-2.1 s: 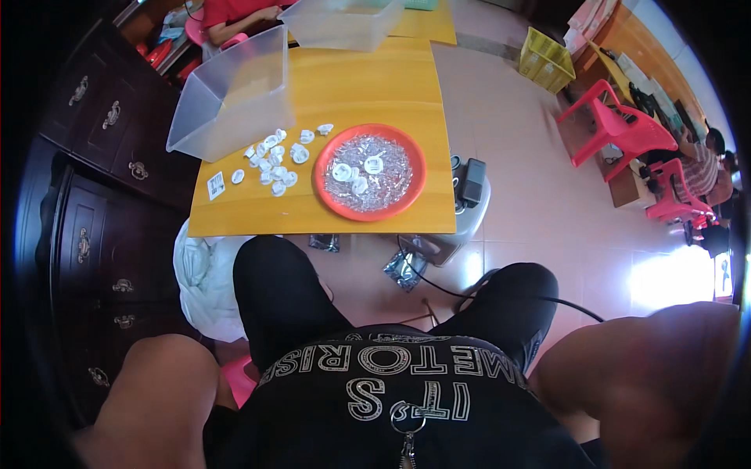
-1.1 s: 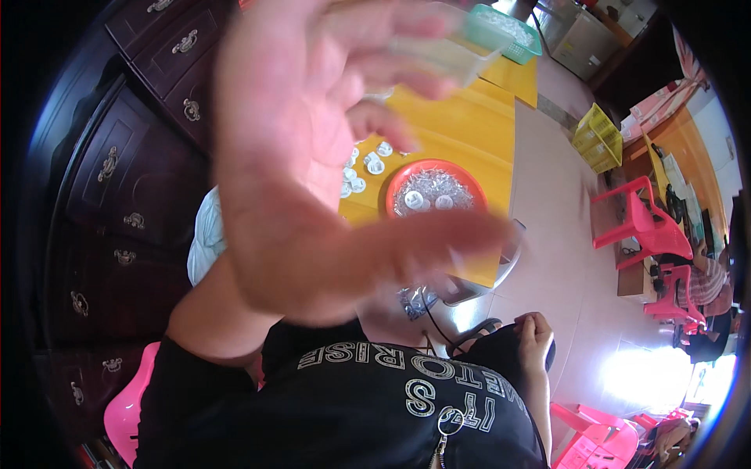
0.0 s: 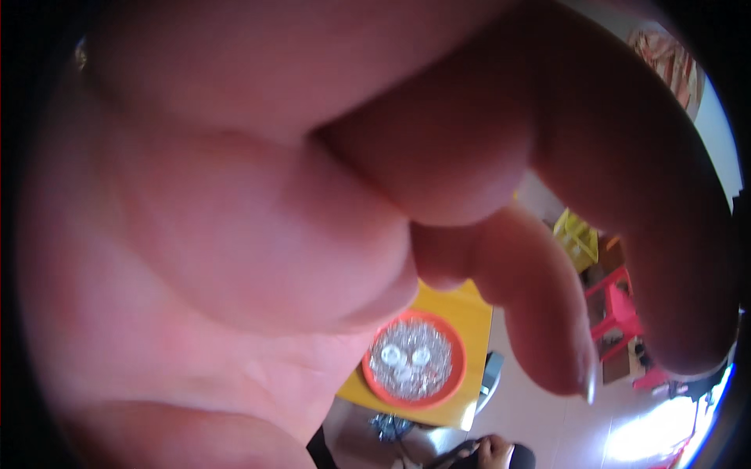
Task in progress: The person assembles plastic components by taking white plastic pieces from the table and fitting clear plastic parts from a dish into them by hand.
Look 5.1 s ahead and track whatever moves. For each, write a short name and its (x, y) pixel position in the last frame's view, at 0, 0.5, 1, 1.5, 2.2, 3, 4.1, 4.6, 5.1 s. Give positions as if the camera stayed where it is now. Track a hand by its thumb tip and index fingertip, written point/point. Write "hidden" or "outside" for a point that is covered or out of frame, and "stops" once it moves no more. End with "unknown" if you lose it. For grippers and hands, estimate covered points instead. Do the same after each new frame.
white round plastic piece: (421, 356) (421, 356) (421, 356) (421, 356) (430, 348) (438, 371) (443, 385) stops
small shiny insert: hidden hidden hidden hidden (451, 367) (457, 376) (448, 384) (445, 388) (444, 390)
left hand: (693, 124)/outside (542, 430)/(433, 135) (326, 326)/(320, 318) (321, 353)/(318, 350) (418, 354)/(421, 340) (423, 369)/(430, 354) (427, 391)/(437, 371) stops
right hand: (484, 436)/(479, 440) (484, 426)/(478, 429) (483, 431)/(478, 435) (484, 425)/(478, 428) (459, 367)/(453, 366) (465, 379)/(464, 377) (454, 389)/(456, 384) (451, 392)/(451, 388) (449, 394)/(450, 390)

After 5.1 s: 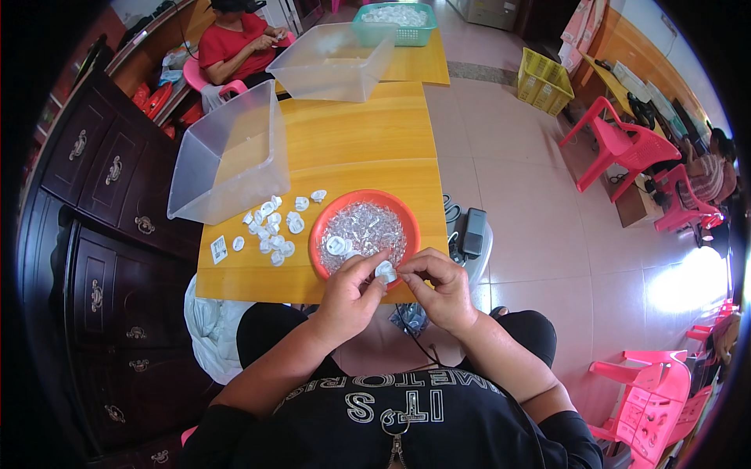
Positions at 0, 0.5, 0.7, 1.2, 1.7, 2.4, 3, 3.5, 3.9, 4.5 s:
white round plastic piece: (385, 272) (386, 272) (387, 273) (390, 268) (394, 270) (231, 175) (215, 170) stops
white round plastic piece: (319, 196) (319, 196) (319, 196) (319, 196) (319, 196) (319, 196) (319, 196) (332, 201) (376, 238) (400, 263)
red dish of clear parts: (365, 240) (365, 240) (365, 240) (365, 240) (365, 240) (365, 240) (386, 241) stops
left hand: (382, 280)/(388, 254) (382, 282)/(389, 252) (385, 283)/(392, 254) (380, 274)/(382, 264) (382, 275)/(383, 265) (252, 186)/(247, 172) (309, 214)/(296, 195) (320, 201)/(334, 200) (367, 247)/(374, 238) (383, 273)/(390, 249)
right hand: (405, 276)/(402, 271) (407, 278)/(404, 271) (407, 278)/(402, 274) (401, 279)/(401, 264) (401, 282)/(398, 259) (437, 244)/(444, 229) (438, 244)/(443, 229) (439, 242)/(445, 225) (412, 259)/(410, 242) (402, 277)/(403, 252)

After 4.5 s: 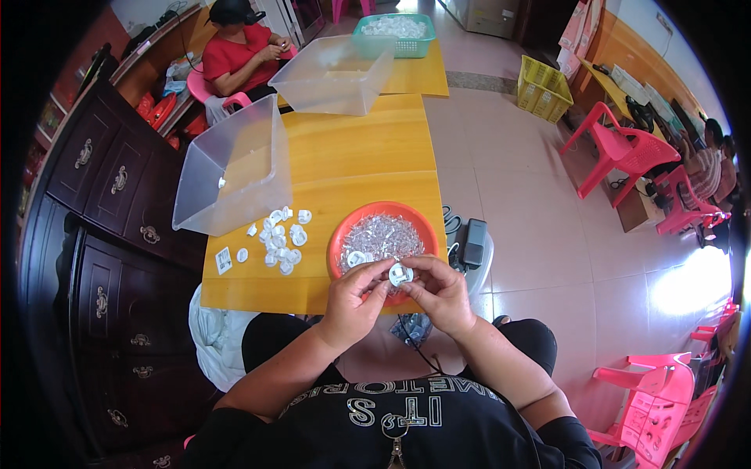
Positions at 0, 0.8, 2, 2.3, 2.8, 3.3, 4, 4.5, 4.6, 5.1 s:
white round plastic piece: (400, 274) (267, 175) (222, 189) stops
white round plastic piece: (356, 259) (356, 259) (363, 268) (331, 247) (304, 222) (317, 221) stops
small shiny insert: hidden hidden hidden hidden (386, 242) (402, 245) (388, 251) stops
left hand: (384, 284)/(391, 261) (263, 175)/(258, 167) (383, 273)/(378, 261) (371, 248)/(364, 247) (355, 245)/(358, 230) (353, 239)/(369, 234) (357, 242)/(377, 235) (364, 247)/(380, 238) stops
right hand: (403, 288)/(403, 264) (414, 283)/(415, 254) (396, 273)/(400, 266) (399, 262)/(405, 259) (390, 247)/(390, 239) (407, 247)/(408, 246) (394, 254)/(394, 250) stops

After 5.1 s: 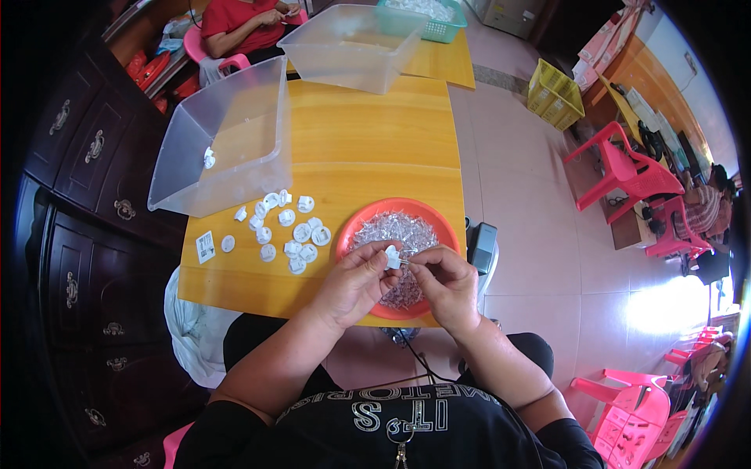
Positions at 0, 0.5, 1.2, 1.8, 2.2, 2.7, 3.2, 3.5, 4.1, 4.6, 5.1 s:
right hand: (413, 266)/(413, 263) (415, 268)/(414, 263) (416, 270)/(414, 266) (417, 272)/(415, 266) (418, 275)/(417, 270) (413, 276)/(413, 272) (416, 279)/(416, 278) (417, 278)/(416, 277) (415, 282)/(413, 278) (415, 276)/(416, 272) (415, 274)/(417, 270)

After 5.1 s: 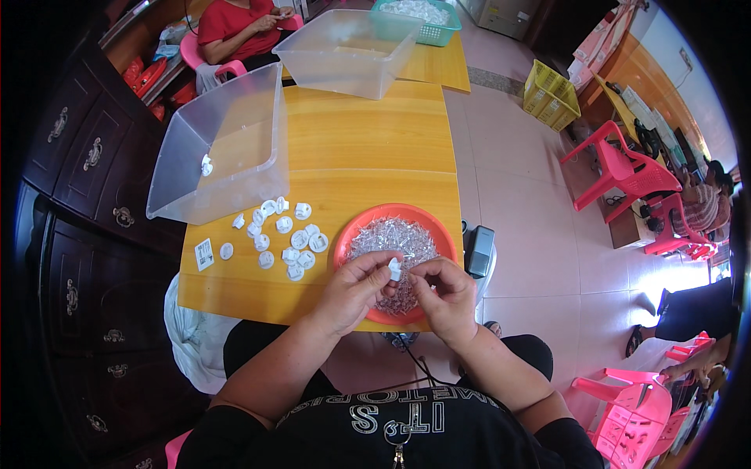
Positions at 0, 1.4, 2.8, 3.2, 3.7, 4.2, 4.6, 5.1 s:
white round plastic piece: (394, 270) (397, 278) (397, 274) (378, 256) (287, 197) (211, 146) stops
white round plastic piece: hidden hidden hidden hidden (365, 269) (367, 270) (368, 251) (381, 263)
left hand: (383, 268)/(398, 256) (390, 280)/(400, 264) (393, 282)/(399, 261) (378, 267)/(379, 243) (258, 185)/(243, 167) (371, 279)/(370, 261) (366, 251)/(367, 253) (367, 253)/(377, 259)

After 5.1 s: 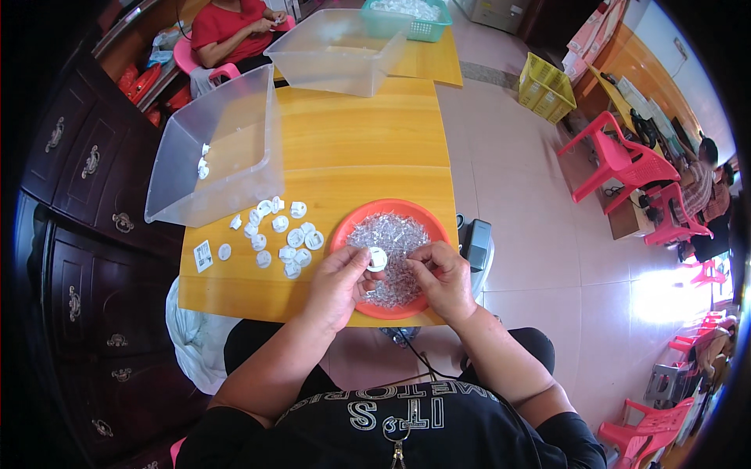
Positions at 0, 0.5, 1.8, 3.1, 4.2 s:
left hand: (362, 249)/(372, 255) (374, 253)/(376, 259) (374, 255)/(386, 241) (378, 264)/(388, 245) unknown
right hand: (411, 261)/(416, 261) (409, 261)/(417, 264) (412, 263)/(404, 258) (405, 268)/(400, 268) (406, 269)/(401, 267)

